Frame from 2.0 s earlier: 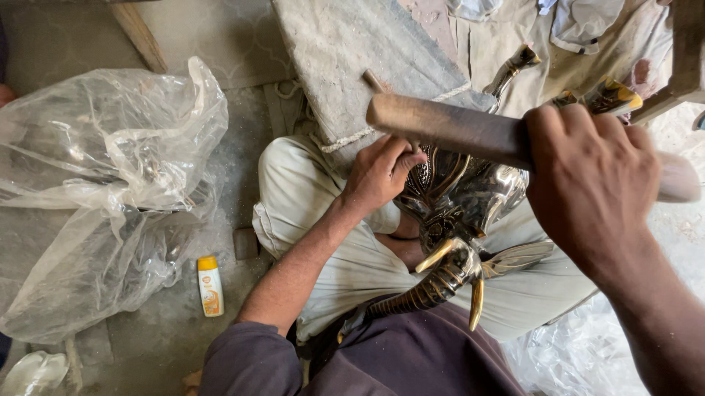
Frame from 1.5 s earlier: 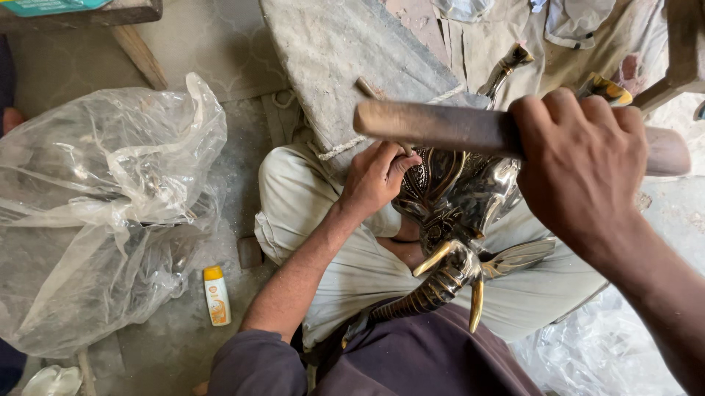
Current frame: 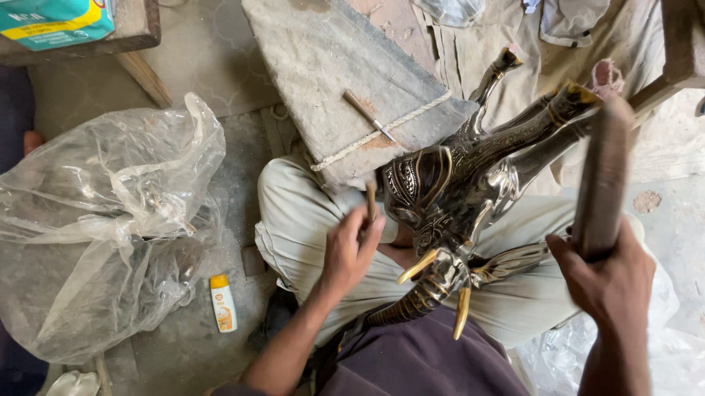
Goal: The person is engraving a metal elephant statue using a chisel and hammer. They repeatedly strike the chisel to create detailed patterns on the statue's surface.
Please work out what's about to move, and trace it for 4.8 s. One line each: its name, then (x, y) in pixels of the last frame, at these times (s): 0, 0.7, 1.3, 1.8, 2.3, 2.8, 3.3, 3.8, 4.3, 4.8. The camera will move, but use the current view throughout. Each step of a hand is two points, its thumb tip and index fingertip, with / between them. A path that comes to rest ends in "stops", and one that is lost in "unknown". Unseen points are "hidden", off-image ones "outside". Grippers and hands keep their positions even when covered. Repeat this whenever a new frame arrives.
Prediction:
wooden mallet stick: (601, 187) (588, 251) (624, 214) (640, 158) (635, 135) (672, 121) (639, 152) (622, 164) (654, 157) (624, 167)
small engraving chisel: (371, 207) (450, 277) (447, 102) (480, 106) (489, 110) (491, 111) (487, 115) (486, 118) (493, 110) (497, 113)
metal elephant statue: (454, 209) (511, 224) (525, 194) stops
left hand: (375, 225)/(372, 225) (438, 294)/(443, 319) (452, 129)/(439, 111) (476, 139)/(485, 99) (486, 139)/(483, 105) (488, 141)/(481, 111) (481, 145)/(480, 114) (481, 143)/(486, 111) (485, 141)/(488, 107) (485, 138)/(488, 106)
right hand: (551, 239)/(585, 229) (552, 286)/(563, 266) (585, 254)/(614, 243) (644, 204)/(681, 152) (681, 166)/(689, 114) (673, 171)/outside (676, 194)/(688, 132) (674, 204)/(684, 152) (677, 195)/(698, 139) (660, 215)/(668, 158)

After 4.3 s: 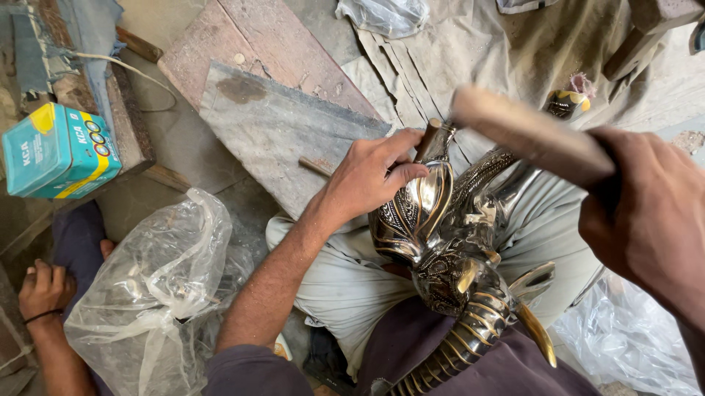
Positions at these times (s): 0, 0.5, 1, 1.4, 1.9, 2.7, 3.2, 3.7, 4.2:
wooden mallet stick: (562, 152) (556, 154) (562, 131) (555, 134) (583, 122) (548, 148) (556, 140) (578, 123) (549, 125)
right hand: (594, 179)/(590, 130) (601, 189)/(590, 137) (608, 170)/(600, 127) (598, 167)/(593, 112) (582, 169)/(610, 113) (594, 171)/(593, 125) (590, 176)/(594, 123) (599, 160)/(611, 109) (604, 154)/(584, 108)

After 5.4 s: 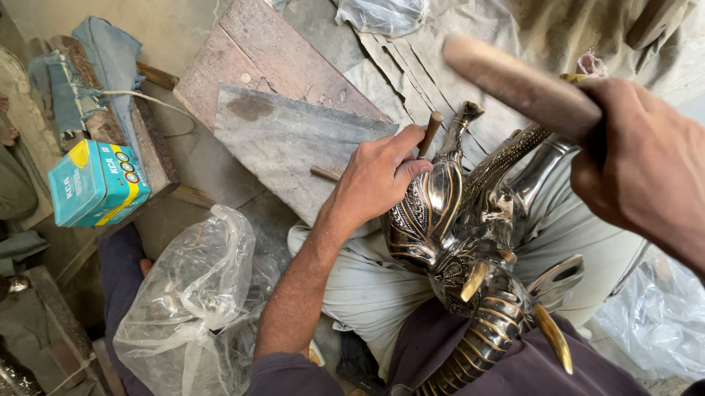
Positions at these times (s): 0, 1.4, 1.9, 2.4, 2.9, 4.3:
wooden mallet stick: (551, 101) (527, 170) (480, 200) (484, 183) (492, 188) (534, 200)
small engraving chisel: (427, 139) (379, 263) (375, 265) (287, 356) outside (300, 279)
metal elephant statue: (464, 225) (472, 279) (455, 269) (445, 268) (450, 268) (461, 259)
left hand: (432, 164)/(426, 137) (395, 277)/(383, 267) (393, 274)/(382, 265) (300, 352)/(293, 354) (348, 395)/outside (315, 275)/(312, 269)
right hand: (589, 138)/(586, 84) (511, 222)/(515, 197) (478, 217)/(475, 180) (473, 217)/(479, 178) (473, 217)/(479, 192) (496, 217)/(514, 194)

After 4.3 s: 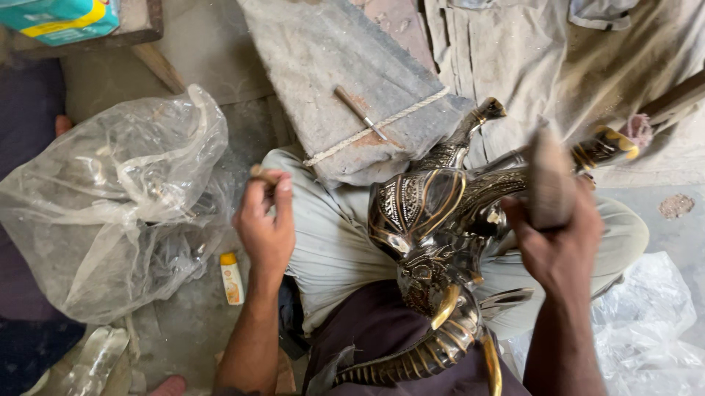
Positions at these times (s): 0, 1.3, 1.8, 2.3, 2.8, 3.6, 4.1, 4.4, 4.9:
wooden mallet stick: (550, 198) (665, 235) (628, 171) (597, 186) (601, 166) (580, 148) (570, 149) (570, 158) (577, 169)
small engraving chisel: (266, 178) (454, 136) (459, 131) (458, 122) (470, 139) (447, 132) (434, 144) (434, 144) (444, 153)
left hand: (284, 181)/(282, 174) (472, 153)/(457, 127) (463, 150)/(464, 113) (462, 145)/(465, 110) (467, 158)/(474, 126) (458, 150)/(445, 128) (450, 161)/(439, 137) (450, 164)/(436, 143) (456, 171)/(448, 142)
right hand: (504, 200)/(530, 186) (600, 256)/(652, 237) (593, 224)/(638, 174) (568, 237)/(618, 179) (619, 211)/(649, 156) (626, 180)/(638, 136) (619, 172)/(630, 123) (617, 184)/(627, 131) (617, 208)/(633, 149)

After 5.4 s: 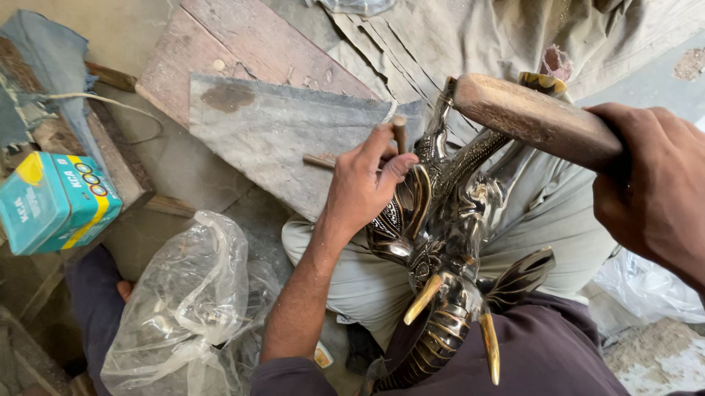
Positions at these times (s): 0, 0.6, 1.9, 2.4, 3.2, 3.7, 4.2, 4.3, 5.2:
wooden mallet stick: (567, 131) (560, 136) (558, 144) (548, 133) (508, 118) (535, 149) (559, 199) (570, 188) (500, 125)
small engraving chisel: (400, 140) (434, 149) (428, 154) (422, 157) (386, 158) (426, 158) (469, 178) (464, 172) (382, 170)
left hand: (413, 153)/(404, 130) (432, 166)/(436, 137) (430, 174)/(434, 141) (422, 173)/(427, 147) (404, 172)/(388, 166) (429, 178)/(428, 145) (437, 181)/(468, 170) (439, 180)/(464, 164) (401, 181)/(383, 174)
right hand: (604, 161)/(596, 107) (578, 171)/(585, 122) (573, 188)/(582, 138) (569, 173)/(572, 129) (558, 127)/(543, 76) (563, 175)/(568, 128) (566, 229)/(585, 196) (572, 225)/(584, 190) (540, 143)/(525, 100)

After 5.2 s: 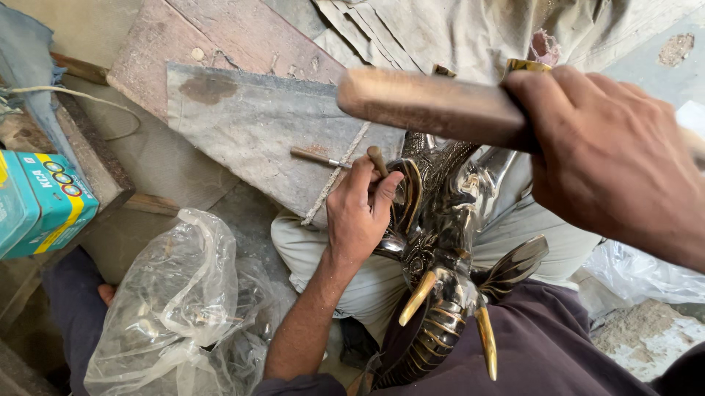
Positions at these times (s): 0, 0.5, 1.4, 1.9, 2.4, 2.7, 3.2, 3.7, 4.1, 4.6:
wooden mallet stick: (501, 118) (523, 133) (557, 202) (510, 113) (504, 144) (530, 129) (545, 144) (573, 197) (529, 140) (506, 139)
small engraving chisel: (380, 165) (399, 157) (460, 179) (400, 163) (392, 175) (406, 160) (429, 163) (468, 185) (433, 168) (406, 173)
left hand: (399, 176)/(381, 168) (414, 170)/(399, 153) (433, 184)/(458, 172) (414, 179)/(403, 155) (406, 183)/(390, 172) (418, 174)/(403, 156) (435, 187)/(426, 160) (443, 194)/(464, 180) (437, 187)/(431, 162) (417, 184)/(406, 164)
right hand: (543, 136)/(527, 92) (573, 153)/(567, 98) (566, 234)/(576, 201) (545, 149)/(543, 102) (551, 152)/(540, 109) (576, 152)/(568, 102) (582, 180)/(573, 140) (578, 239)/(589, 205) (559, 184)/(557, 142) (557, 145)/(548, 96)

